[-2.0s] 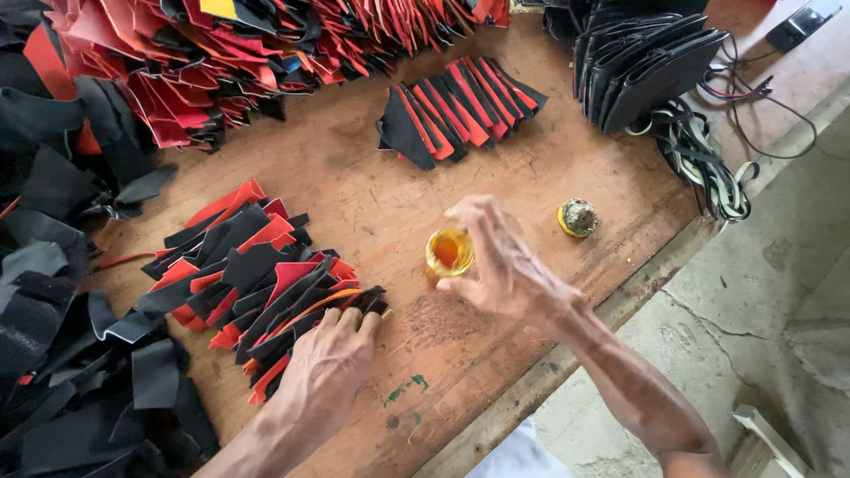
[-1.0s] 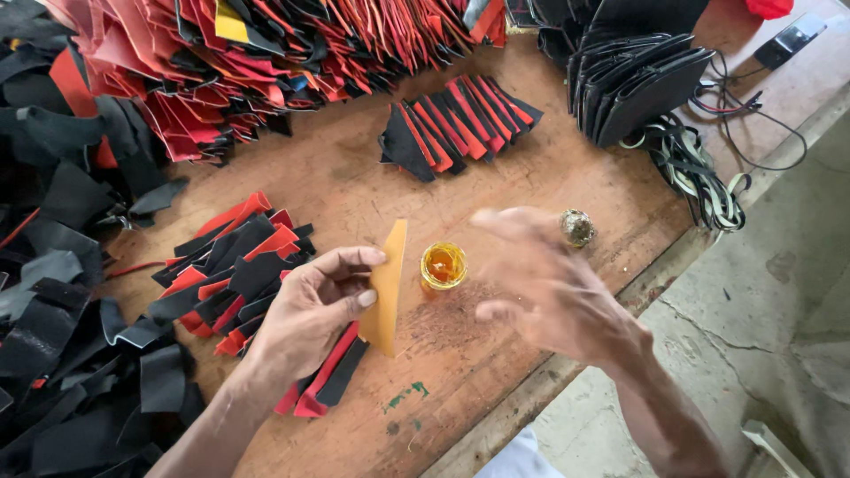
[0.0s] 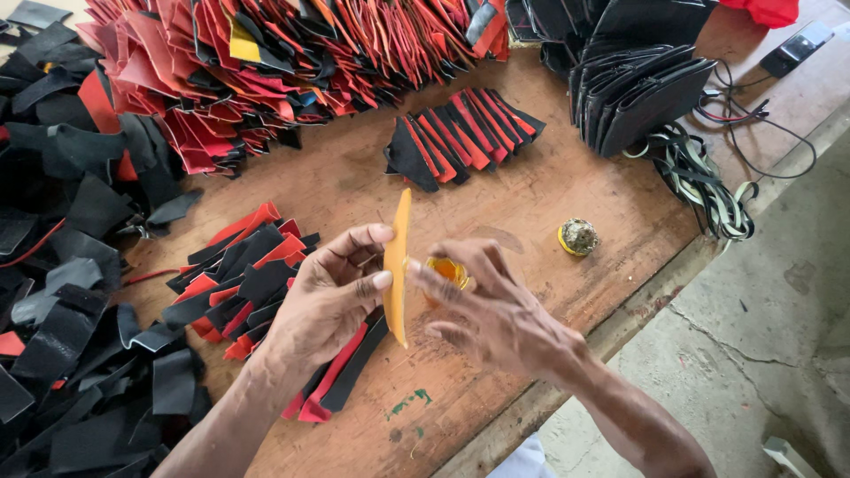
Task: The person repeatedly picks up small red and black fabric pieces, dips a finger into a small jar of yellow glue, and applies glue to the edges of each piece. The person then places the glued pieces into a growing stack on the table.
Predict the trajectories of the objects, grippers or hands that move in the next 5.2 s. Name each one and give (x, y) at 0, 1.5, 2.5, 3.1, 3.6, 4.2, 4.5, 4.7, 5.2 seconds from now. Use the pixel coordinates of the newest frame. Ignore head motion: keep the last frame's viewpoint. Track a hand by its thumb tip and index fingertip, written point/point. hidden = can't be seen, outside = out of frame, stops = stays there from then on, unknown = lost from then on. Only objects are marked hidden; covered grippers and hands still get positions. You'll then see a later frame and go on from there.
tan fabric piece: (397, 270) (404, 161) stops
narrow black fabric strip: (353, 368) (353, 368) (353, 368) (375, 353) (398, 337) (399, 332) (396, 309) (385, 294) (367, 268)
left hand: (385, 277)/(390, 236) (399, 188)/(406, 180) (372, 264)/(380, 259) (376, 356)/(388, 328) (394, 318)/(398, 295) (390, 308)/(402, 262) (385, 308)/(391, 243) (377, 298)/(377, 230) (365, 288)/(352, 213)
right hand: (430, 339)/(411, 276) (499, 232)/(517, 184) (489, 260)/(492, 200) (467, 304)/(444, 278) (496, 320)/(493, 270) (440, 354)/(429, 257) (432, 357)/(414, 278) (426, 369)/(395, 321) (423, 397)/(381, 374)

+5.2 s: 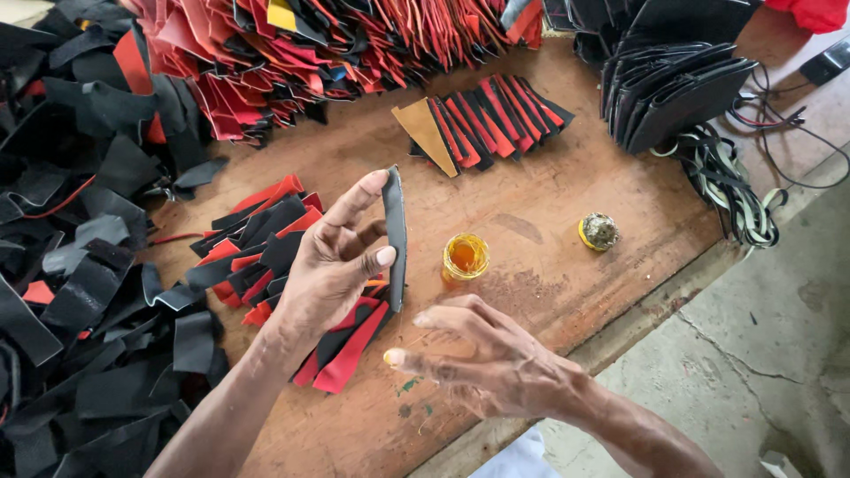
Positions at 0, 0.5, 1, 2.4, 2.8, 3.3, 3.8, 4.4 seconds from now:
narrow black fabric strip: (394, 239) (408, 264) (416, 280) (424, 162) (445, 129) (443, 135) (430, 142) (430, 142)
left hand: (391, 259)/(383, 184) (397, 274)/(402, 199) (405, 294)/(415, 214) (407, 178)/(414, 170) (429, 139)/(436, 131) (428, 152)/(436, 145) (395, 267)/(405, 261) (364, 363)/(375, 338)
right hand: (439, 371)/(403, 343) (449, 301)/(429, 261) (482, 239)/(448, 180) (522, 231)/(526, 194) (520, 232)/(523, 196) (521, 230)/(523, 196) (514, 244)/(524, 200) (489, 308)/(477, 271)

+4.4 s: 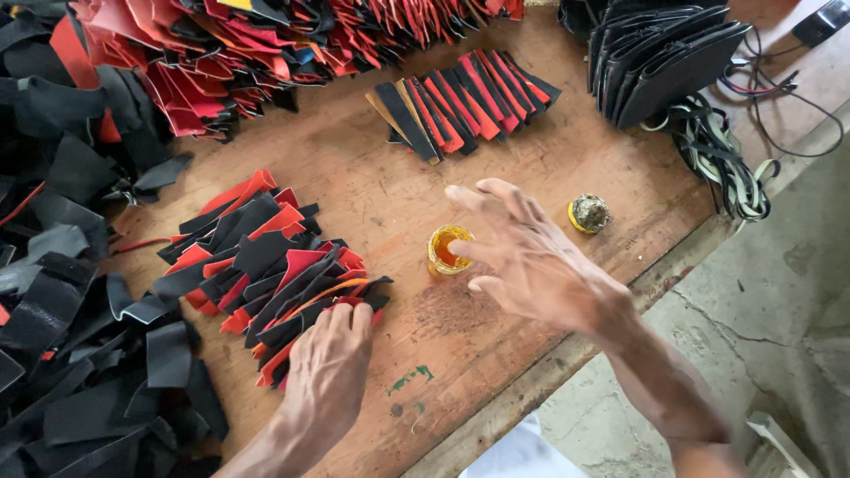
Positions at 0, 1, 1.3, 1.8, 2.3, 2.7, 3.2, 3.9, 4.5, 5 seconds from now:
red fabric strip: hidden (400, 276) (408, 277) (387, 251) (375, 227) (370, 223) (398, 270) (408, 280) (400, 157) (416, 115)
left hand: (351, 353)/(360, 328) (383, 284)/(396, 232) (391, 285)/(409, 230) (379, 275)/(385, 198) (373, 270)/(363, 177) (371, 267)/(360, 177) (385, 315)/(398, 214) (394, 322)/(411, 221) (371, 168)/(384, 156) (388, 122)/(397, 116)
right hand: (474, 290)/(459, 253) (459, 314)/(468, 215) (439, 319)/(440, 203) (428, 326)/(410, 243) (415, 336)/(396, 271) (417, 345)/(378, 323) (452, 222)/(426, 168) (443, 248)/(431, 203) (493, 211)/(505, 163) (494, 215)/(502, 168)

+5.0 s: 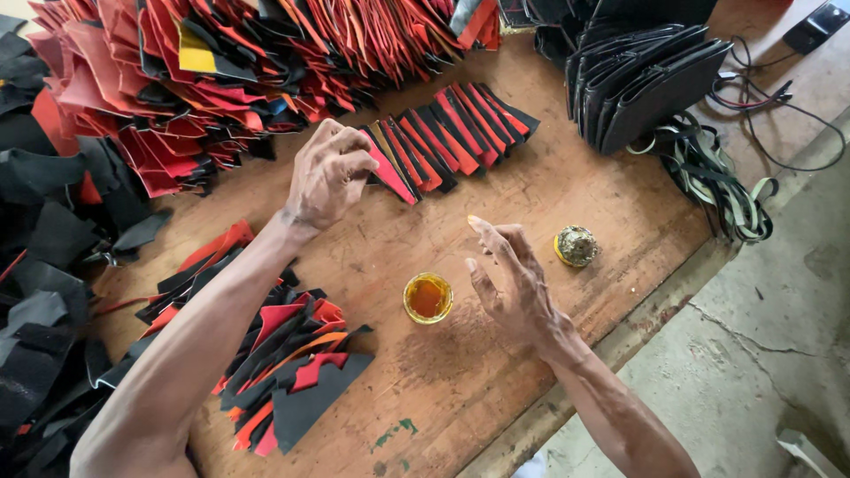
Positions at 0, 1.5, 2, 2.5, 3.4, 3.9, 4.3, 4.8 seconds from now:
black triangular fabric piece: (316, 402) hidden (333, 358) (358, 349) (330, 296) (330, 295) (376, 357) (353, 222)
left hand: (364, 174)/(372, 169) (324, 421)/(349, 369) (326, 366)/(335, 343) (351, 334)/(362, 279) (325, 324)/(315, 237) (323, 320)/(316, 237) (366, 379)/(374, 279) (336, 241)/(348, 222)
right hand: (472, 265)/(475, 219) (440, 338)/(420, 301) (464, 351)/(452, 311) (411, 386)/(407, 257) (389, 413)/(357, 350) (393, 425)/(349, 412) (426, 273)/(392, 232) (494, 256)/(507, 210)

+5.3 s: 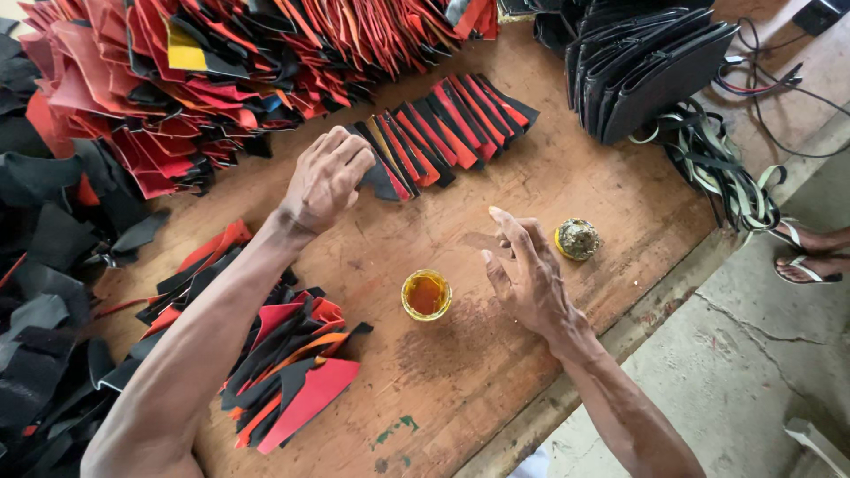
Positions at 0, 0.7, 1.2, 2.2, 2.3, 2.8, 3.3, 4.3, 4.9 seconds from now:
black triangular fabric piece: (376, 173) (369, 165) (351, 185) stops
red tapered fabric piece: (312, 401) (312, 401) (312, 401) (312, 401) (312, 401) (312, 401) (337, 397) (385, 336) (372, 302)
left hand: (353, 187)/(364, 168) (346, 193)/(369, 173) (336, 275)/(352, 237) (313, 389)/(322, 354) (322, 392)/(330, 354) (309, 423)/(340, 362) (319, 411)/(342, 372) (377, 328)/(382, 273) (368, 305)/(361, 244)
right hand: (487, 255)/(497, 208) (485, 257)/(494, 211) (482, 261)/(489, 216) (481, 294)/(491, 231) (483, 310)/(483, 247) (457, 353)/(433, 312) (455, 348)/(434, 308) (420, 388)/(425, 259) (414, 386)/(395, 319)

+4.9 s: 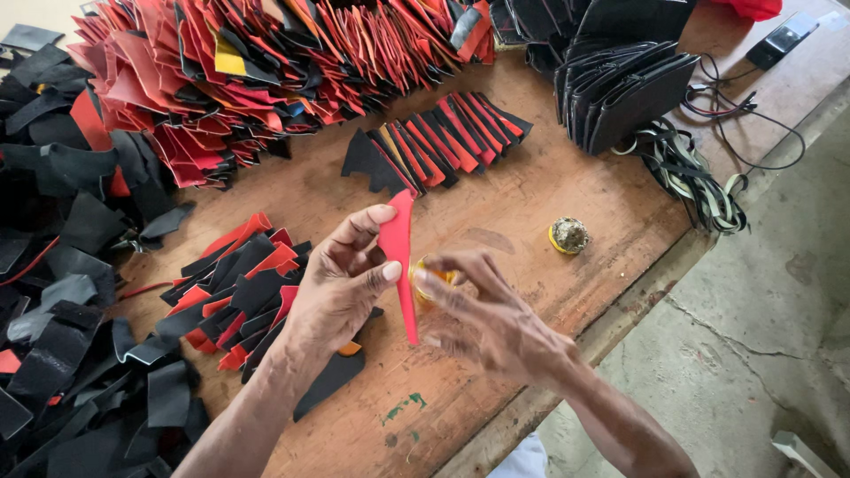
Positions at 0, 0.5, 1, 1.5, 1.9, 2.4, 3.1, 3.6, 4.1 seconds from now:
red tapered fabric piece: (400, 259) (387, 251) (402, 275) (353, 211) (366, 169) (377, 167) (365, 174) stops
wide black fabric piece: (329, 380) (329, 380) (329, 380) (329, 380) (329, 380) (329, 380) (329, 380) (329, 380) (333, 356)
left hand: (393, 267)/(387, 216) (383, 261)/(374, 209) (395, 284)/(398, 228) (340, 241)/(342, 230) (355, 194)/(360, 183) (367, 196)/(375, 185) (339, 335)/(357, 312) (332, 390)/(351, 339) (318, 383)/(344, 334)
right hand: (430, 347)/(417, 279) (421, 357)/(401, 296) (439, 278)/(414, 241) (485, 238)/(502, 184) (484, 255)/(496, 208) (483, 258)/(494, 210) (463, 304)/(454, 245) (452, 316)/(433, 283) (468, 317)/(454, 282)

